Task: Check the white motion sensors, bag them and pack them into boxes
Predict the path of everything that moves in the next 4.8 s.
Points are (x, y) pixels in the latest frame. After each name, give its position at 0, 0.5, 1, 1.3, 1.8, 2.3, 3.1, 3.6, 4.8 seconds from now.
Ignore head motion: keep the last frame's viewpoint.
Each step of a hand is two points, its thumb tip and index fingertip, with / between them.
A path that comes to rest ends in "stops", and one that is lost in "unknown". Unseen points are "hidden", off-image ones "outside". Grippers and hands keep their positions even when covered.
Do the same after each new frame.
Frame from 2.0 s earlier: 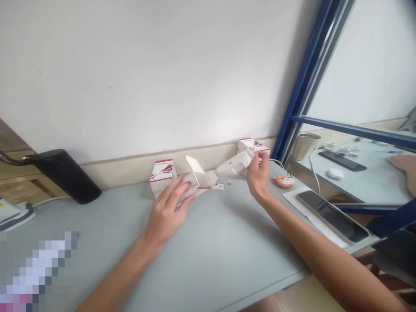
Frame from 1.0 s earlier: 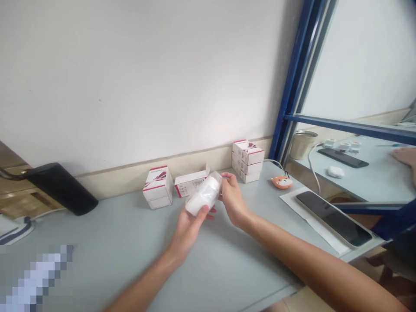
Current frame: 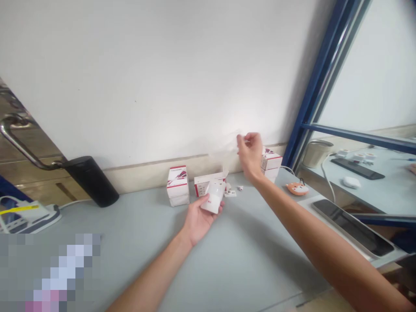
white motion sensor: (213, 197) (217, 200) (220, 201) (228, 205) (233, 207) (234, 207) (218, 204) (215, 203) (215, 202)
clear plastic bag: (224, 152) (210, 171) (210, 171) (210, 171) (210, 171) (210, 171) (210, 171) (210, 171) (218, 154)
left hand: (212, 195)/(215, 190) (212, 195)/(220, 191) (214, 195)/(223, 193) (221, 198)/(231, 199) (226, 200)/(234, 198) (227, 200)/(235, 198) (211, 198)/(219, 194) stops
right hand: (238, 139)/(237, 140) (228, 172)/(225, 179) (240, 162)/(241, 172) (290, 136)/(283, 148) (295, 136)/(297, 145) (295, 136)/(294, 147) (242, 170)/(239, 175) (233, 189)/(224, 188) (234, 155)/(232, 159)

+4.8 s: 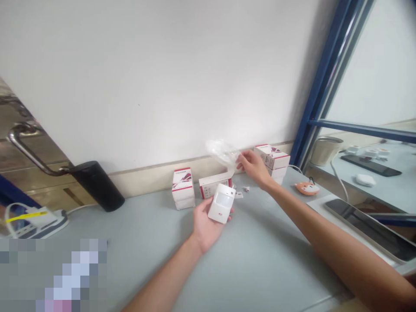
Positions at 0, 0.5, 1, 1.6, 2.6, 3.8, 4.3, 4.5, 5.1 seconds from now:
white motion sensor: (222, 204) (223, 203) (219, 203) (226, 206) (212, 197) (217, 197) (206, 187) (206, 186) (208, 181)
clear plastic bag: (223, 154) (235, 172) (243, 176) (242, 184) (216, 175) (218, 195) (207, 186) (208, 185) (209, 181)
left hand: (216, 198)/(223, 193) (217, 198)/(223, 193) (213, 198)/(219, 194) (220, 199)/(228, 195) (208, 192)/(212, 187) (226, 206)/(217, 189) (211, 188)/(205, 179) (205, 185)/(199, 175) (215, 189)/(202, 174)
right hand: (240, 155)/(237, 159) (243, 169)/(238, 166) (259, 162)/(251, 163) (252, 165)/(244, 169) (225, 183)/(230, 179) (226, 212)/(224, 207) (228, 186)/(232, 192) (231, 178)/(229, 176) (228, 184)/(226, 177)

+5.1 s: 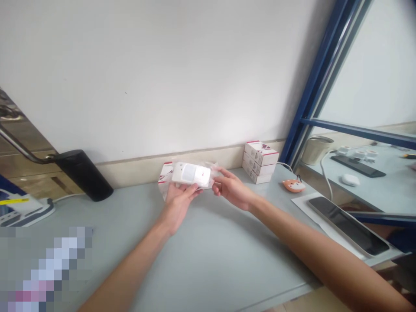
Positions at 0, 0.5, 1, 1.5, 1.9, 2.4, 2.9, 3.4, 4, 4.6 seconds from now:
white motion sensor: (193, 175) (205, 179) (197, 183) (204, 190) (203, 190) (203, 194) (199, 192) (208, 196) (208, 190) (210, 192)
clear plastic bag: (194, 175) (205, 179) (199, 181) (204, 190) (204, 189) (204, 193) (200, 191) (208, 195) (208, 189) (210, 192)
left hand: (199, 184)/(188, 169) (195, 190)/(191, 178) (193, 191)/(191, 180) (201, 198)/(205, 185) (199, 199)/(203, 185) (210, 207)/(202, 179) (201, 199)/(197, 181) (205, 209)/(211, 183) (207, 197)/(203, 179) (198, 185)/(206, 176)
right hand: (211, 179)/(212, 173) (224, 167)/(221, 160) (218, 163)/(217, 171) (211, 175)/(216, 182) (208, 181)/(210, 173) (205, 186)/(209, 187) (207, 181)/(206, 177) (210, 179)/(214, 185) (216, 175)/(224, 182) (216, 174)/(227, 186)

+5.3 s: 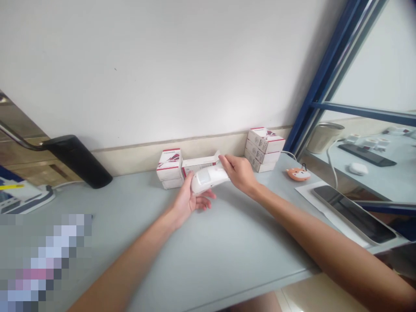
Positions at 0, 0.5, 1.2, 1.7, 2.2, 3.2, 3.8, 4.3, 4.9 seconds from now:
white motion sensor: (210, 179) (209, 172) (199, 176) (195, 191) (204, 174) (209, 163) (203, 161) (208, 162) hidden
clear plastic bag: (210, 179) (209, 172) (199, 176) (195, 191) (205, 172) (209, 160) (203, 157) (209, 160) hidden
white and red carton: (197, 166) (197, 166) (197, 166) (197, 166) (197, 166) (191, 209) (184, 205) (180, 207) (179, 200)
left hand: (194, 171)/(214, 185) (207, 178)/(198, 170) (193, 171)/(197, 181) (196, 174)/(196, 174) (197, 175)/(191, 176) (192, 178)/(197, 189) (190, 182)/(199, 186) (191, 188)/(200, 192) (182, 175)/(190, 184)
right hand: (220, 157)/(230, 171) (215, 164)/(223, 174) (207, 177)/(212, 180) (193, 209)/(193, 179) (203, 194)/(200, 158) (203, 181)/(217, 157) (211, 177)/(207, 163) (208, 177)/(208, 151) (205, 179)/(196, 158)

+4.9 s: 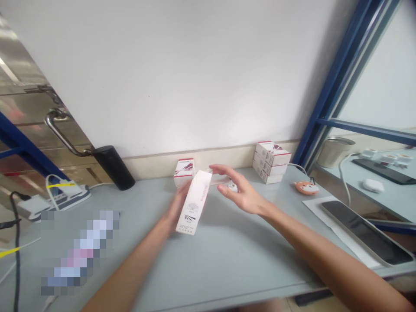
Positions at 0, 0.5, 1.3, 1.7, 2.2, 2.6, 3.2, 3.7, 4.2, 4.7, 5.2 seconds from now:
white and red carton: (194, 203) (204, 190) (216, 195) (214, 194) (216, 194) (216, 194) (214, 194) (210, 193) (211, 195) (212, 195) (207, 194)
white mounting bracket: (232, 187) (232, 187) (215, 186) (213, 185) (217, 185) (217, 183) (216, 184) (209, 181) hidden hidden hidden
small white mount joint: (245, 182) (245, 182) (245, 182) (245, 182) (246, 190) (246, 188) hidden hidden hidden hidden hidden
left hand: (197, 182)/(203, 190) (191, 181)/(188, 168) (208, 195)/(205, 177) (204, 196)/(202, 177) (208, 197)/(205, 186) (209, 196)/(206, 186) (209, 197)/(206, 185) (202, 191)/(191, 177) (201, 194)/(208, 184) (203, 194)/(206, 177) (196, 193)/(204, 183)
right hand: (217, 186)/(210, 168) (232, 166)/(227, 162) (221, 185)/(219, 190) (242, 163)/(235, 161) (245, 184)/(246, 185) (246, 193)/(244, 190) (226, 180)/(225, 181) (222, 182)/(220, 173) (220, 180)/(224, 168) (220, 181)/(220, 180) (215, 195)/(206, 183)

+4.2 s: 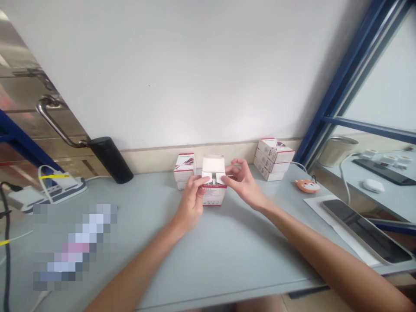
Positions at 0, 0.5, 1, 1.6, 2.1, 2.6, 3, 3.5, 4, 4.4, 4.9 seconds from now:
white and red carton: (213, 190) (214, 190) (209, 189) (218, 173) (205, 179) (192, 175) (188, 174) stops
stack of two white and red cartons: (185, 170) (185, 170) (185, 170) (180, 171) (184, 172) (175, 172) (170, 171) stops
white and red carton: (276, 149) (276, 149) (276, 149) (276, 149) (276, 149) (276, 149) (276, 149) (276, 149) (276, 149) (274, 148) (223, 162)
left hand: (202, 189)/(209, 179) (205, 188)/(208, 172) (197, 188)/(205, 178) (180, 176)/(176, 165) (185, 179)/(178, 165) (172, 181)/(169, 166) (167, 179)/(163, 165) (164, 180)/(159, 168) (171, 180)/(168, 164) (200, 190)/(209, 185) (213, 194)/(209, 177)
right hand: (223, 175)/(227, 163) (223, 176)/(223, 175) (217, 190)/(208, 178) (221, 186)/(223, 167) (210, 192)/(203, 179) (198, 191)/(184, 176) (193, 193)/(178, 176) (194, 190)/(180, 179) (216, 177)/(204, 171) (272, 149)/(279, 142) (230, 164)/(228, 158)

